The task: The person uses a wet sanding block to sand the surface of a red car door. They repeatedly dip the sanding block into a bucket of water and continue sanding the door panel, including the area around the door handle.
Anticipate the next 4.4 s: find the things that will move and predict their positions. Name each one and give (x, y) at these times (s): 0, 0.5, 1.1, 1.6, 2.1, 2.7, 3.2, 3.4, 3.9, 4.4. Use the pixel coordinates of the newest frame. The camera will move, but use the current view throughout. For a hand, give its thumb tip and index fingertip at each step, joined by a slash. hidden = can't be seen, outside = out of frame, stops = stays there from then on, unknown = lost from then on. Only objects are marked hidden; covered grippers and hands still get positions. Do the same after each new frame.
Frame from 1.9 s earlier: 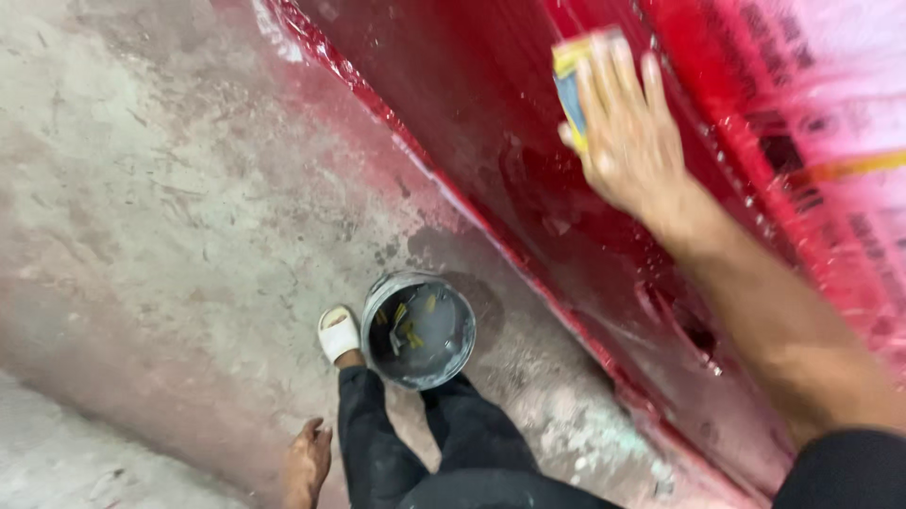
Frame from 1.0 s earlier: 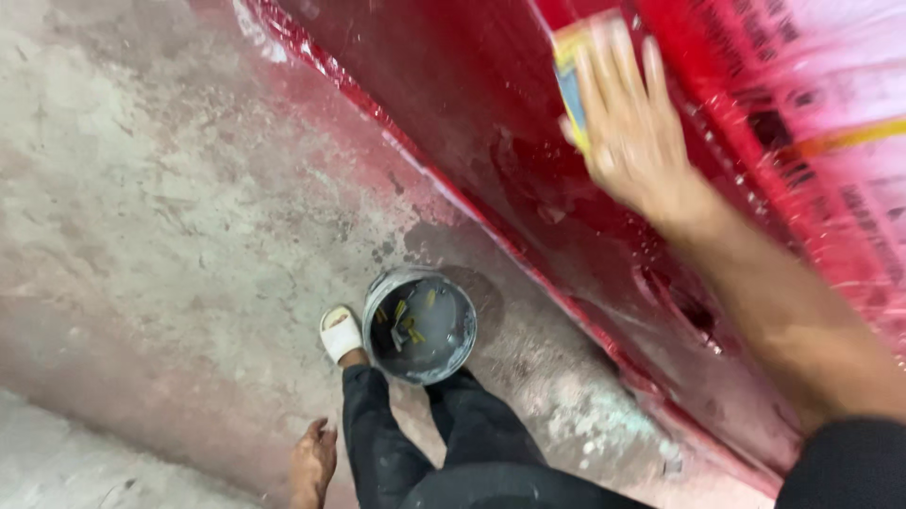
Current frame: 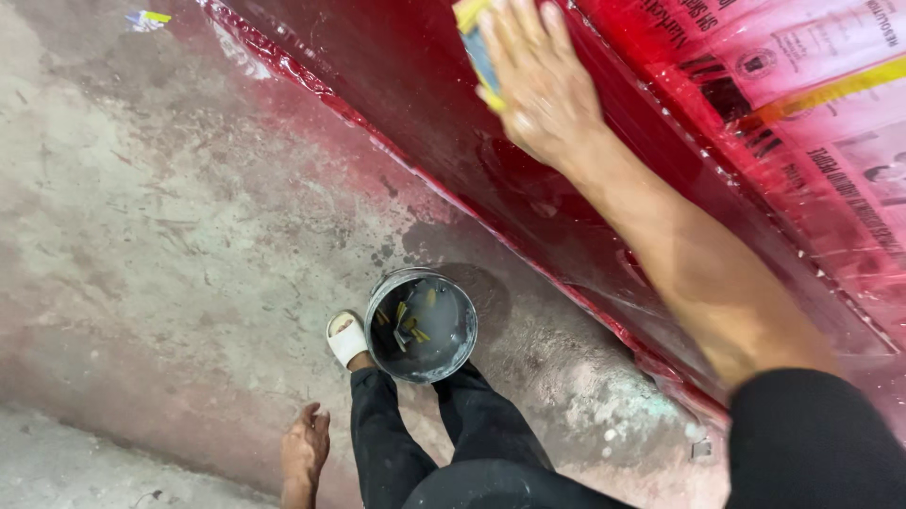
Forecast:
yellow sanding block wrapped in grey sandpaper: (488, 45) (469, 20) (533, 87) (568, 145) (489, 62) (491, 38) (544, 91) (499, 14) (471, 0) (502, 25)
left hand: (328, 404)/(319, 395) (342, 404)/(333, 396) (338, 403)/(328, 392) (339, 379)/(328, 368) (367, 392)/(357, 383) (346, 396)/(337, 387) (347, 410)/(338, 401) (344, 409)/(336, 399) (348, 406)/(339, 399) (341, 410)/(333, 401)
right hand: (492, 102)/(504, 32) (481, 83)/(490, 8) (530, 142)/(546, 75) (567, 199)/(590, 143) (501, 114)/(496, 54) (488, 92)/(485, 19) (519, 116)/(518, 40) (492, 73)/outside (484, 57)/outside (512, 83)/(523, 8)

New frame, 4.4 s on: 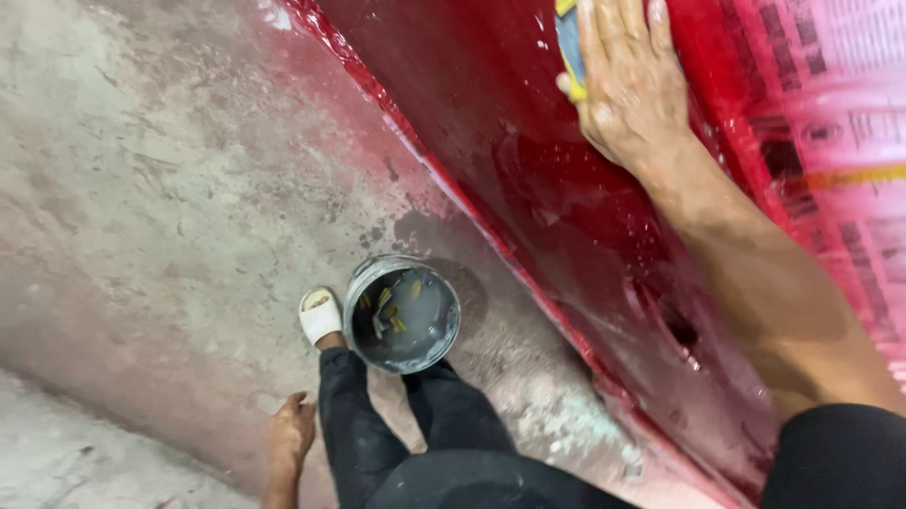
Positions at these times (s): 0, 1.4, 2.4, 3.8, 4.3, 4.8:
yellow sanding block wrapped in grey sandpaper: (578, 40) outside (461, 317) (450, 274) (404, 205) (403, 227)
grey water bucket: (402, 314) (402, 314) (402, 314) (386, 290) (341, 247) (334, 246)
left hand: (315, 390)/(307, 379) (323, 371)/(312, 361) (378, 338)/(348, 319) (341, 274)/(325, 268) (292, 251)/(276, 250) (321, 251)/(286, 241)
right hand: (571, 98)/(603, 28) (547, 54)/outside (455, 322)/(445, 316) (451, 252)/(441, 261) (402, 182)/(406, 201) (399, 227)/(403, 226)

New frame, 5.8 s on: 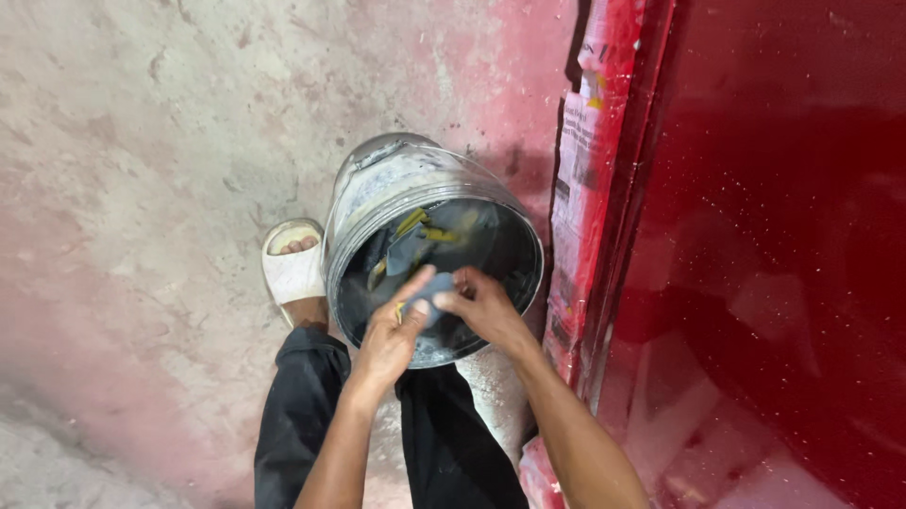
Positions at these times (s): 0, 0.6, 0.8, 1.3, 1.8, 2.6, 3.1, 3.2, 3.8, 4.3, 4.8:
yellow sanding block wrapped in grey sandpaper: (430, 297) (425, 248) (468, 251) (677, 263) outside outside outside outside outside outside outside
left hand: (430, 298)/(433, 258) (430, 224)/(420, 224) (429, 232)/(427, 237) (667, 306)/(651, 251) outside outside outside outside outside outside outside
right hand: (428, 286)/(444, 286) (405, 236)/(411, 249) (416, 265)/(411, 288) outside/(839, 496) unknown

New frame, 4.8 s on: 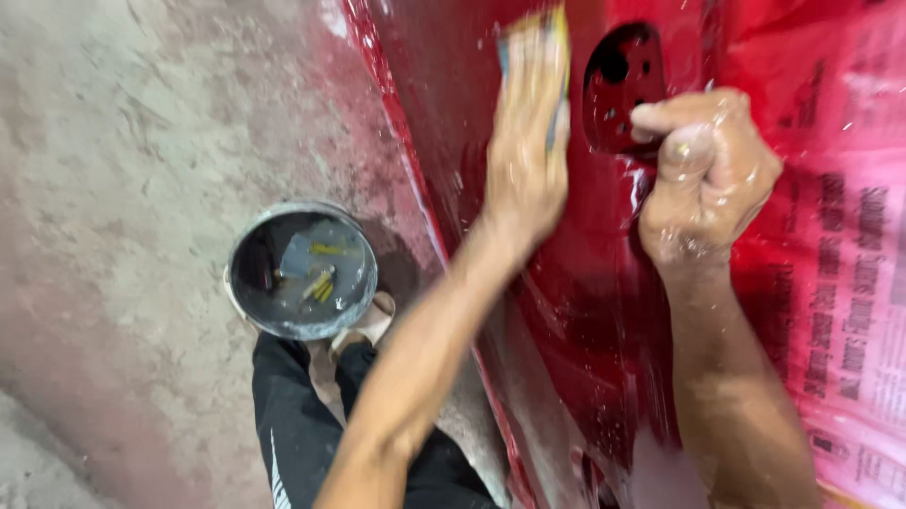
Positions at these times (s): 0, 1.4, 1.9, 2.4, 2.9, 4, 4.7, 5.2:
yellow sanding block wrapped in grey sandpaper: (537, 64) (558, 256) (539, 172) (559, 11) outside (538, 107) (552, 95) (557, 223)
left hand: (555, 147)/(550, 89) (580, 250)/(571, 193) (559, 169)/(557, 109) (565, 94)/(582, 24) (569, 63)/outside (558, 106)/(559, 37) (559, 84)/(569, 11) (572, 199)/(576, 140)
right hand: (686, 127)/(647, 117) (652, 117)/(629, 112) (648, 124)/(627, 118) (651, 126)/(627, 117) (649, 130)/(627, 124) (627, 131)/(615, 122) (636, 128)/(617, 122) (661, 134)/(627, 126)

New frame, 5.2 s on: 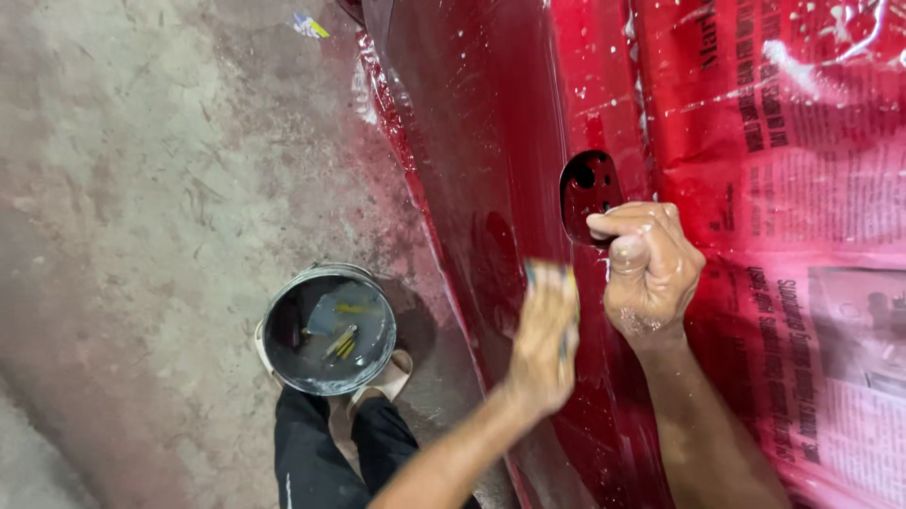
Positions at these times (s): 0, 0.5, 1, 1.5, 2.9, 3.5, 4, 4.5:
yellow sanding block wrapped in grey sandpaper: (551, 297) (590, 314) (594, 285) (584, 262) (552, 17) (534, 197) (549, 238) (547, 206)
left hand: (564, 276)/(563, 227) (597, 343)/(614, 297) (592, 345)/(612, 293) (593, 306)/(595, 264) (550, 97)/(544, 45) (545, 197)/(540, 149) (552, 227)/(549, 176) (553, 186)/(553, 140)
right hand: (618, 235)/(599, 222) (659, 239)/(622, 225) (672, 239)/(627, 221) (663, 234)/(623, 221) (626, 239)/(597, 222) stops

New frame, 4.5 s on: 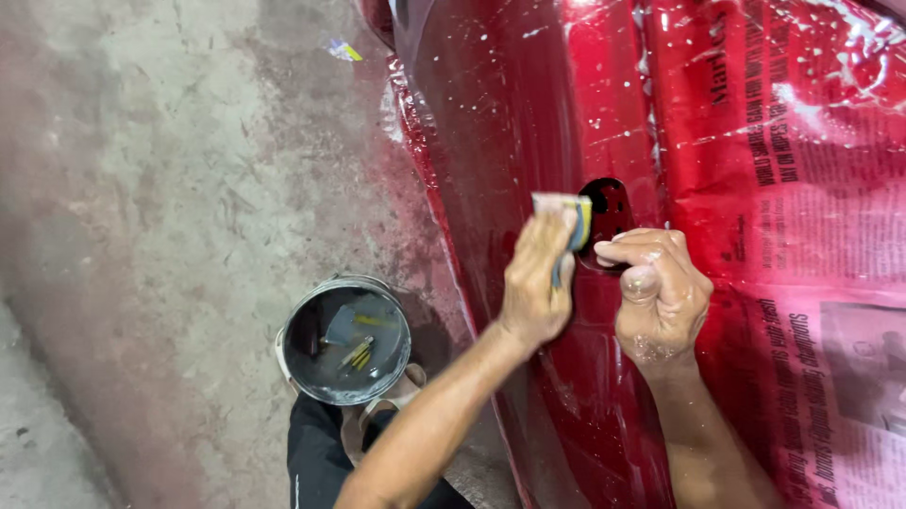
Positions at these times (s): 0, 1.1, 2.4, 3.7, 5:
yellow sanding block wrapped in grey sandpaper: (563, 229) (549, 86) hidden (575, 88) (561, 56)
left hand: (570, 210)/(571, 166) (558, 110)/(558, 80) (549, 101)/(550, 84) (554, 130)/(583, 72) (548, 91)/(558, 51)
right hand: (631, 267)/(607, 247) (633, 266)/(607, 250) (630, 270)/(606, 254) (603, 264)/(588, 250) (592, 260)/(579, 250)

